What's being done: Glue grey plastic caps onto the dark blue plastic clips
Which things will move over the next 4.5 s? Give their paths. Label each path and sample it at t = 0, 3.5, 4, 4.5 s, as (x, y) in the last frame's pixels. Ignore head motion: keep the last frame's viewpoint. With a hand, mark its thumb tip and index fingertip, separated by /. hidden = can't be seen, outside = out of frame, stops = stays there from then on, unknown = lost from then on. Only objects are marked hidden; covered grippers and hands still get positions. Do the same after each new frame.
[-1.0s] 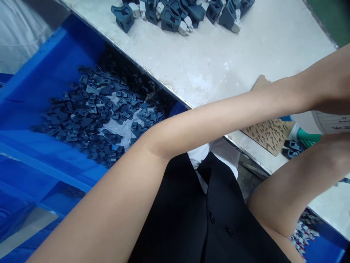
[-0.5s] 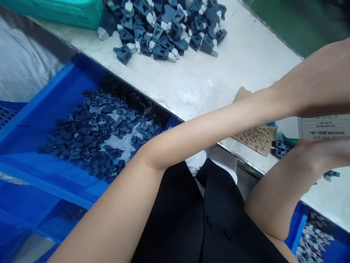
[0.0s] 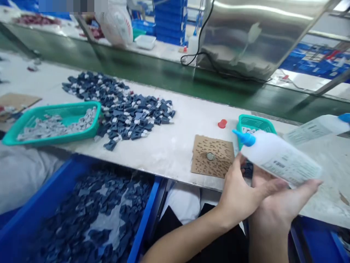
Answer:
dark blue plastic clip: hidden (185, 172) (198, 158) (193, 160)
small grey plastic cap: hidden (252, 146) (232, 153) (224, 157)
left hand: (291, 192)/(251, 156) (190, 179)/(184, 169) (204, 161)/(198, 156) (197, 169)/(194, 161)
right hand: (322, 172)/(297, 147) (250, 145)/(249, 143) (232, 154)/(229, 152) (228, 157)/(225, 156)

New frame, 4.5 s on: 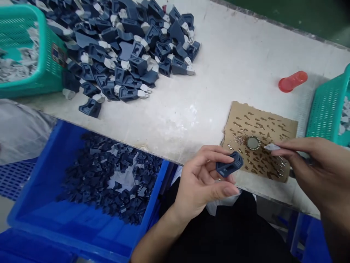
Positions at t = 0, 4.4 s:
left hand: (241, 192)/(232, 167) (166, 168)/(149, 161)
right hand: (280, 150)/(276, 148) (323, 150)/(318, 133)

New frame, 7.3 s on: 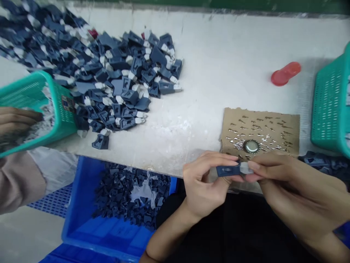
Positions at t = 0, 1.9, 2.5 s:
dark blue plastic clip: (228, 170) outside hidden
small grey plastic cap: (246, 168) outside hidden
small grey plastic cap: hidden outside (266, 149)
left hand: (244, 175)/(242, 170) (160, 202)/(157, 201) (225, 176)/(216, 149)
right hand: (257, 168)/(252, 181) outside (264, 151)/(267, 148)

